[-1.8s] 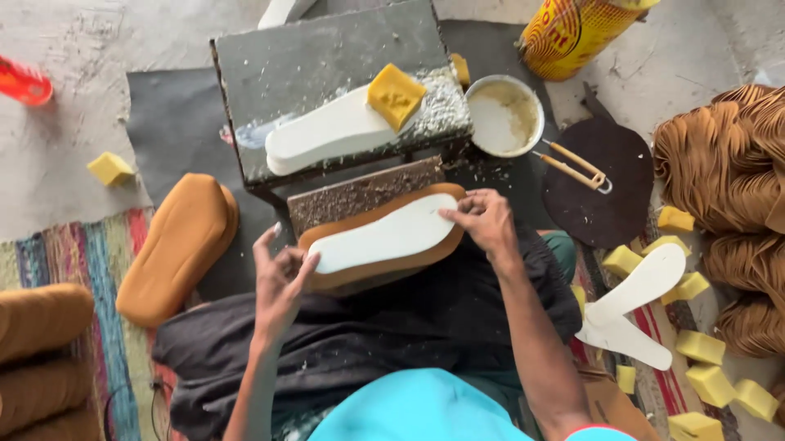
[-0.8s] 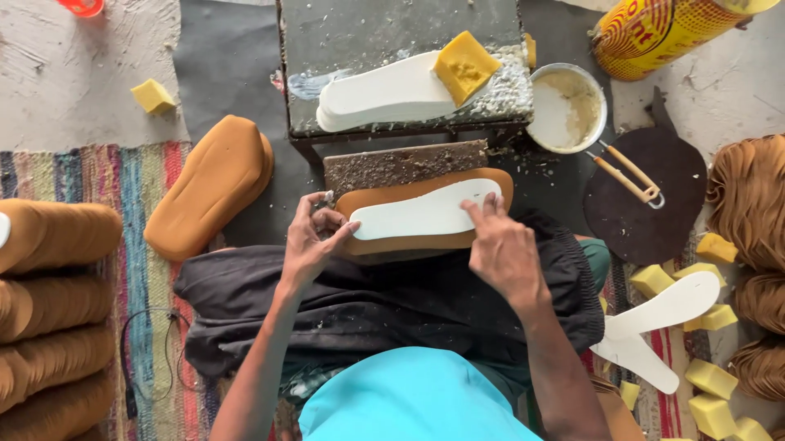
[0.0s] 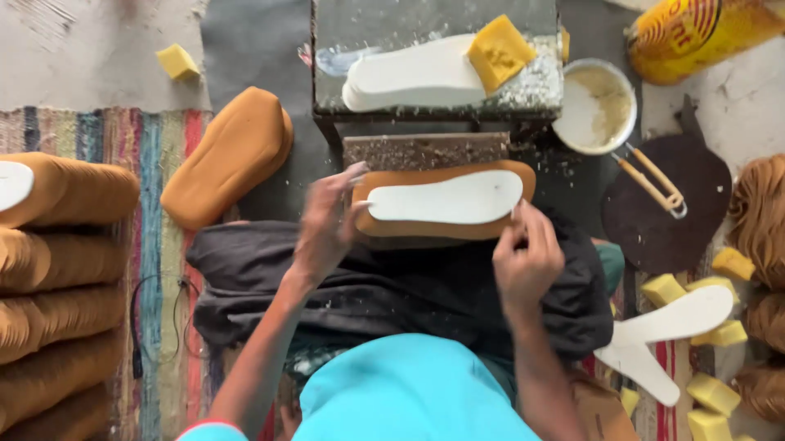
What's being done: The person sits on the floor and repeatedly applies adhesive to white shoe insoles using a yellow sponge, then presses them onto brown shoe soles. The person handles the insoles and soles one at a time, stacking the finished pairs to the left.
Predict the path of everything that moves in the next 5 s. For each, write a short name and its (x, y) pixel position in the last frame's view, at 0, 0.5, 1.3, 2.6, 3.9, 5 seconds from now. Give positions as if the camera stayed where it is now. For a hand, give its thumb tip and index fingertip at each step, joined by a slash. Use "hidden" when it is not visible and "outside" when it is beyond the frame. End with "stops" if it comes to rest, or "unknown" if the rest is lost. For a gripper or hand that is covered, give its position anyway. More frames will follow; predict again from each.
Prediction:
yellow glue sponge: (500, 54) (500, 54) (500, 54) (500, 54) (498, 49) (365, 58)
white insole: (420, 72) (420, 72) (420, 72) (420, 72) (423, 78) (457, 80)
brown sole: (224, 157) (213, 172) (325, 182) (447, 207) (441, 201) (441, 201)
left hand: (357, 213)/(358, 177) (206, 134)/(194, 128) (307, 230)/(322, 223) (361, 209)/(354, 187) (360, 106)/(359, 90) (464, 59)/outside
right hand: (499, 229)/(490, 208) (392, 344)/(393, 342) (391, 267)/(398, 238) (506, 188)/(543, 181) (476, 87)/(493, 51) (387, 108)/(392, 83)

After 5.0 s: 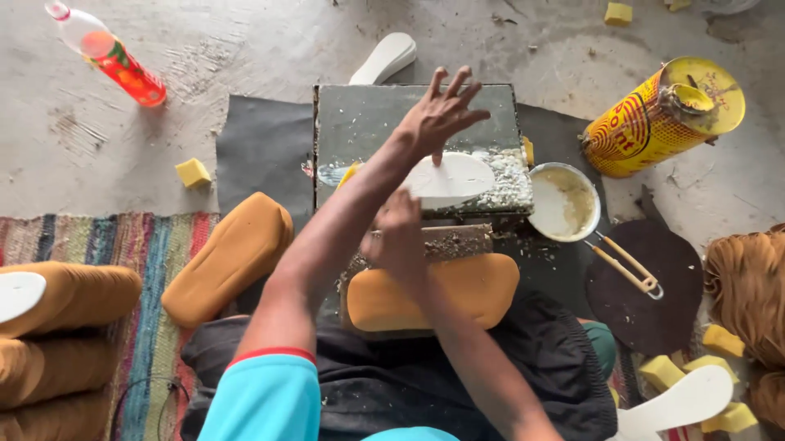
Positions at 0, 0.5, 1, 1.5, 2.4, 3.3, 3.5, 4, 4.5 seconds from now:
yellow glue sponge: (351, 176) (391, 189) (555, 248) (517, 245) (444, 169) stops
white insole: (432, 180) (418, 183) (405, 192) (409, 185) (365, 240) (384, 338) (388, 328) (422, 291) (426, 290)
left hand: (436, 165)/(488, 113) (332, 214)/(349, 202) (350, 224)/(343, 197) (341, 223)/(349, 211) (267, 281)/(267, 261) (295, 344)/(299, 326) (304, 333)/(303, 312) (359, 298)/(339, 270) (362, 296)/(341, 272)
right hand: (371, 212)/(375, 192) (418, 210)/(403, 187) (552, 265)/(571, 242) (518, 266)/(537, 243) (446, 222)/(469, 185) (453, 285)/(460, 260) (462, 309)/(468, 287) (481, 277)/(500, 260) (488, 284)/(489, 278)

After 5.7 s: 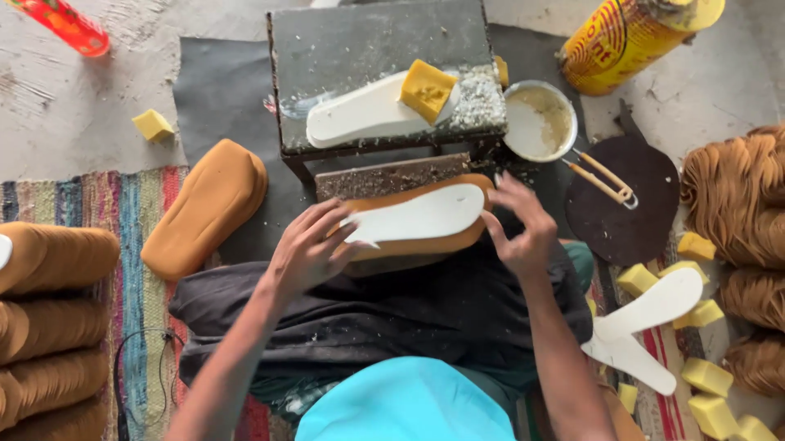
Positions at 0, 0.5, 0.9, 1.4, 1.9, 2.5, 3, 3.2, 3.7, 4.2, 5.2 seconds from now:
white insole: (412, 218) (421, 220) (419, 220) (420, 220) (415, 223) (419, 212) (420, 220) (417, 221) (417, 198) (374, 200) (4, 108)
stack of brown soles with insoles: (412, 233) (406, 230) (399, 213) (401, 216) (414, 231) (419, 220) (420, 226) (418, 227) (419, 206) (382, 207) (37, 127)
brown sole: (415, 245) (403, 239) (397, 150) (401, 158) (413, 257) (413, 246) (414, 254) (411, 255) (409, 237) (354, 247) outside
left hand: (361, 247)/(363, 219) (379, 285)/(428, 226) (384, 273)/(429, 228) (382, 270)/(425, 223) (341, 237)/(331, 221) (344, 224)/(329, 210) (338, 228)/(332, 213) (334, 228)/(332, 213) (318, 198)/(328, 184) (244, 183)/(269, 179) outside
right hand: (483, 214)/(487, 195) (424, 238)/(446, 184) (425, 230)/(452, 179) (431, 226)/(451, 185) (501, 227)/(484, 213) (482, 210)/(473, 210) (480, 210)/(474, 207) (477, 213)/(470, 211) (496, 210)/(492, 216) (528, 203)/(468, 202) (92, 87)/(99, 104)

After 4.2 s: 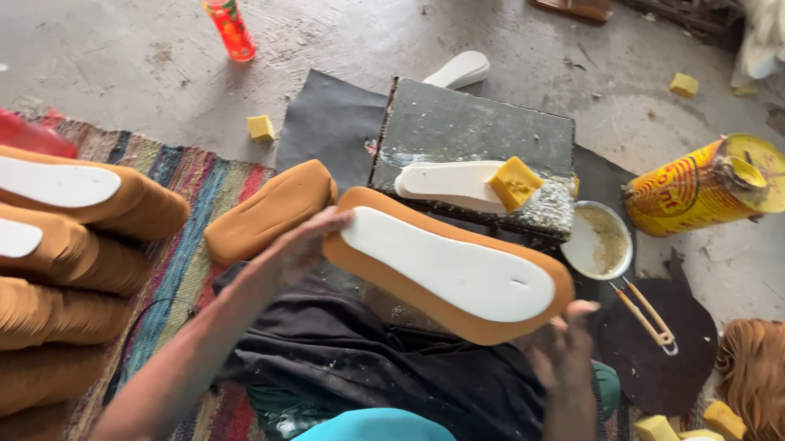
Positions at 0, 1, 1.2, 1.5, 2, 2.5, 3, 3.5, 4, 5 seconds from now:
yellow glue sponge: (515, 183) (515, 183) (515, 183) (515, 183) (515, 183) (515, 183) (515, 183) (515, 183) (515, 183) (619, 248)
white insole: (446, 263) (150, 99) (156, 114) (164, 134) (133, 137) stops
stack of brown soles with insoles: (446, 272) (167, 122) (171, 134) (181, 152) (157, 159) stops
brown sole: (439, 301) (136, 117) (145, 129) (157, 148) (106, 139) hidden hidden hidden hidden hidden
brown sole: (267, 209) (267, 209) (267, 209) (267, 209) (267, 209) (310, 210) (453, 313) (479, 284) stops
white insole: (459, 181) (459, 181) (459, 181) (459, 181) (459, 181) (459, 181) (459, 181) (459, 181) (459, 181) (477, 182)
left hand: (343, 216)/(354, 218) (14, 46)/(103, 79) (84, 94)/(107, 118) (118, 135)/(93, 139) (278, 167)/(272, 162) (349, 244)/(362, 235) (396, 325)/(393, 302) (429, 270)/(425, 251) (417, 264)/(411, 251) (425, 195)/(425, 176)
right hand: (593, 307)/(526, 291) (237, 107)/(229, 119) (229, 123)/(234, 138) (223, 136)/(245, 149) (354, 266)/(348, 276) (454, 319)/(501, 292) (511, 331)/(509, 326) (536, 292)/(542, 284) (525, 285)/(534, 279) (610, 253)/(631, 243)

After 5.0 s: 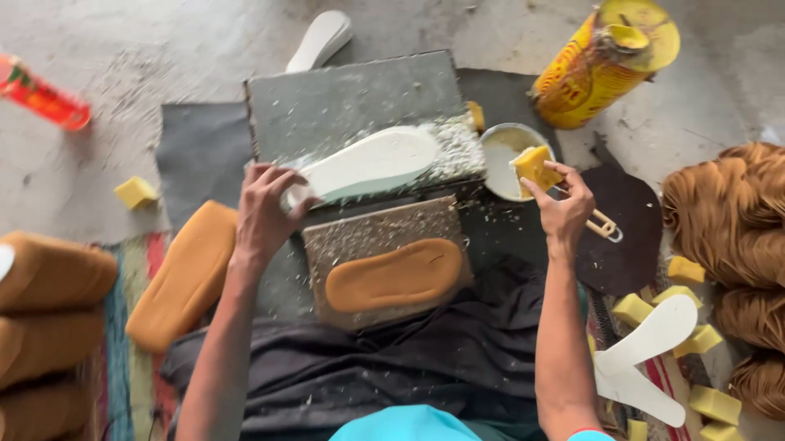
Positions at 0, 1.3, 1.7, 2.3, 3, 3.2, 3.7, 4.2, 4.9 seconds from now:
yellow glue sponge: (535, 168) (466, 123) (458, 120) (373, 146) (363, 164) (494, 130) (371, 123) (391, 105) (417, 136)
white insole: (365, 163) (373, 153) (368, 149) (387, 159) (385, 153) (378, 152) (339, 181) (341, 187) (340, 220)
left hand: (316, 201)/(306, 181) (307, 200)/(323, 181) (305, 197)/(315, 179) (406, 121)/(425, 78) (310, 200)/(312, 186) (310, 195)/(310, 190) (263, 232)/(277, 214) (269, 236)/(280, 219) (248, 261)/(247, 244)
right hand: (527, 177)/(544, 158) (454, 157)/(470, 137) (453, 136)/(458, 114) (370, 168)/(371, 144) (378, 190)/(364, 165) (479, 152)/(491, 129) (382, 157)/(380, 128) (386, 133)/(401, 109) (423, 195)/(439, 154)

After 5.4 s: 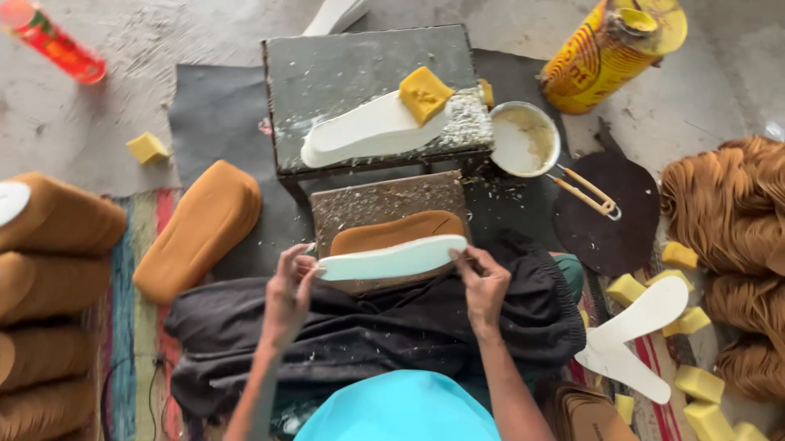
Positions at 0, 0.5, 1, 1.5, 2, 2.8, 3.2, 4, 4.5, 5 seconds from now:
white insole: (392, 260) (411, 243) (404, 246) (401, 239) (398, 231) (397, 252) (397, 252) (397, 252) (397, 252) hidden
brown sole: (196, 230) (196, 230) (196, 230) (196, 230) (196, 230) (207, 220) (208, 226) (306, 243) (339, 281) (411, 236)
left hand: (317, 262)/(309, 243) (337, 248)/(319, 228) (351, 241)/(334, 230) (356, 241)/(336, 230) (359, 253)/(365, 225) (173, 252)/(158, 261) (165, 264)/(156, 265) (305, 289)/(315, 269) (348, 332)/(374, 304) (335, 243)/(337, 221)
right hand: (456, 246)/(462, 238) (455, 225)/(475, 208) (448, 230)/(464, 226) (448, 262)/(421, 232) (446, 260)/(419, 235) (458, 247)/(459, 245) (453, 250)/(455, 248) (358, 296)/(375, 235) (371, 324)/(368, 276) (471, 229)/(477, 222)

